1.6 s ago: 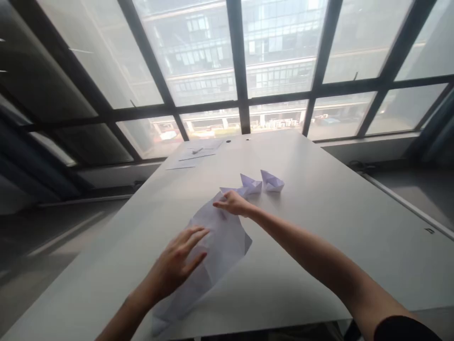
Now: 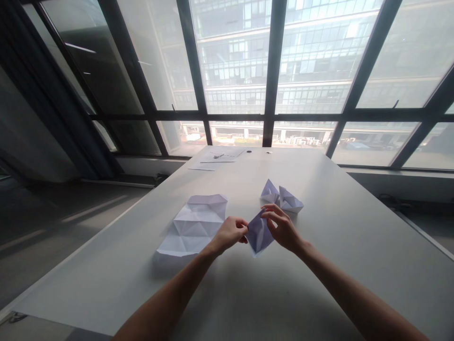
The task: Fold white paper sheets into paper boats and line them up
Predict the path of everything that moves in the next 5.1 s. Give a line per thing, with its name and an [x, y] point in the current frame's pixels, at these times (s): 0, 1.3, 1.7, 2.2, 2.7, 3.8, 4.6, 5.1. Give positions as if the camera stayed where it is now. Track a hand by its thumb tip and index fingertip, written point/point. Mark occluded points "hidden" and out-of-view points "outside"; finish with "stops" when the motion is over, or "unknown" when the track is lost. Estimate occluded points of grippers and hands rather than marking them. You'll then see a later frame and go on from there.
creased white paper sheet: [193, 228] [193, 228] [193, 228] [214, 210] [230, 229] stops
white origami boat paper: [259, 232] [261, 239] [254, 221] [268, 221] hidden [256, 216] [262, 218] [258, 200]
left hand: [251, 229]/[253, 230] [237, 211]/[242, 214] [225, 203]/[224, 209] [234, 211]/[234, 203] [247, 229]/[248, 226] [246, 217]/[248, 224] [251, 219]/[254, 228] [236, 209]/[239, 218]
right hand: [267, 219]/[260, 219] [274, 218]/[271, 219] [281, 213]/[280, 213] [284, 210]/[283, 209] unknown

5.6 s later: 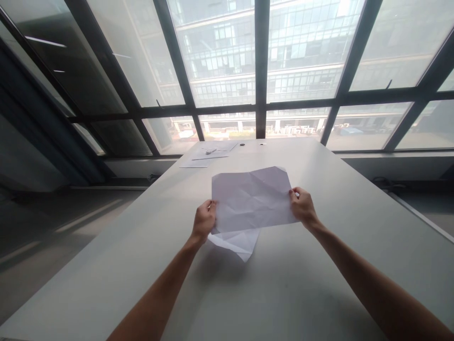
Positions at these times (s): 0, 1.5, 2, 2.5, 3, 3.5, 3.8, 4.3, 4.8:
white origami boat paper: [253, 200] [218, 242] [218, 244] [227, 237] stops
white origami boat paper: [286, 192] [286, 192] [286, 192] [286, 192] [285, 198] [280, 195] [275, 203] [266, 209] [265, 222]
left hand: [221, 202]/[221, 207] [232, 215]/[234, 204] [235, 199]/[232, 202] [253, 193]/[256, 194] [277, 191]/[273, 193] [246, 189]/[247, 189] [253, 189]/[248, 184] [252, 195]/[256, 198] [260, 205]/[262, 209]
right hand: [290, 191]/[288, 196] [226, 266]/[221, 240] [227, 288]/[219, 259] [296, 183]/[294, 180] [283, 188]/[283, 191] [283, 185]/[284, 189] [283, 186]/[282, 190] [281, 193]/[285, 192] [265, 204]/[270, 217]

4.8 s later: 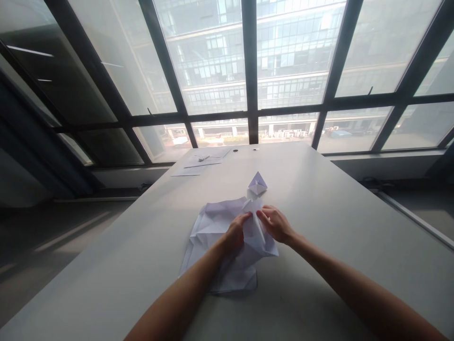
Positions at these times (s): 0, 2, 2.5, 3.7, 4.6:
white origami boat paper: [255, 232] [265, 197] [223, 228] [199, 249] [199, 249]
smaller white origami boat paper: [258, 184] [258, 184] [258, 184] [254, 185] [261, 216]
left hand: [252, 213]/[255, 217] [241, 204]/[242, 208] [209, 257]/[208, 257] [193, 227]/[188, 218] [257, 206]/[259, 205]
right hand: [257, 212]/[262, 225] [294, 183]/[297, 184] [248, 190]/[255, 180] [256, 193]/[255, 182] [267, 225]/[264, 226]

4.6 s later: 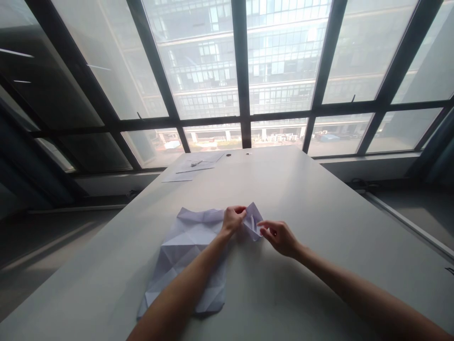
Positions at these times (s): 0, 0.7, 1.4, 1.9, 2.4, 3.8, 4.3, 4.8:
smaller white origami boat paper: [253, 221] [260, 221] [258, 212] [258, 199] [264, 201] [286, 243] [279, 242] [271, 233]
left hand: [250, 210]/[251, 209] [247, 206]/[247, 208] [244, 204]/[242, 201] [258, 216]/[259, 213] [252, 210]/[250, 205] [273, 240]/[277, 224] [264, 229]/[261, 213] [247, 218]/[247, 211]
right hand: [259, 230]/[256, 230] [278, 199]/[283, 206] [265, 210]/[263, 212] [276, 199]/[274, 205] [288, 193]/[287, 196] [274, 213]/[274, 207] [271, 222]/[268, 213] [267, 230]/[265, 219]

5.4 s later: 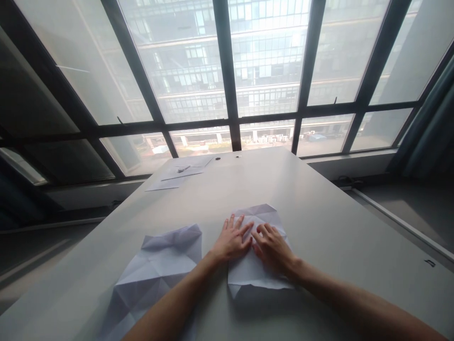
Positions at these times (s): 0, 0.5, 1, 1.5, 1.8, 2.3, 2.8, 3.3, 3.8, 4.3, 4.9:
smaller white origami boat paper: [258, 249] [264, 250] [261, 247] [261, 249] [261, 246] [261, 237] [258, 238] [261, 242] [263, 246] [260, 237] [254, 223]
right hand: [255, 246]/[251, 240] [296, 196]/[285, 194] [265, 239]/[259, 224] [265, 239]/[258, 223] [265, 237]/[259, 221] [267, 223]/[260, 217] [257, 252]/[256, 251] [261, 235]/[254, 236] [262, 236]/[259, 221] [268, 235]/[265, 229] [274, 215]/[271, 209]

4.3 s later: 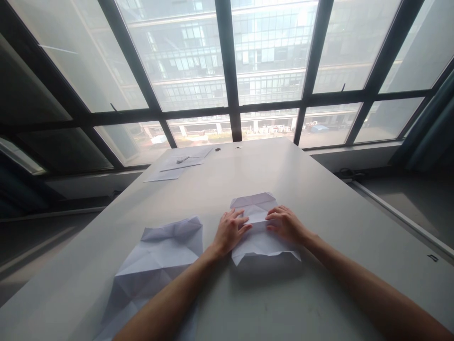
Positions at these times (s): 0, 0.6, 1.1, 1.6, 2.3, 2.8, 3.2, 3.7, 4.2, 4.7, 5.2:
smaller white origami boat paper: [260, 229] [255, 216] [260, 217] [262, 227] [255, 233] [256, 233] [258, 235] [264, 234] [263, 235] [259, 235] [260, 233]
left hand: [251, 225]/[250, 220] [234, 207]/[234, 212] [241, 215]/[239, 206] [256, 232]/[253, 214] [251, 229]/[250, 213] [253, 230]/[253, 213] [255, 233]/[257, 215] [257, 234]/[263, 221] [258, 237]/[264, 222] [258, 237]/[264, 220] [259, 242]/[261, 217]
right hand: [268, 227]/[266, 222] [276, 209]/[273, 202] [275, 209]/[276, 205] [275, 206]/[274, 204] [261, 226]/[260, 211] [263, 226]/[260, 211] [267, 209]/[258, 209] [283, 200]/[271, 199] [276, 205]/[271, 206] [264, 227]/[256, 219] [263, 228]/[259, 213]

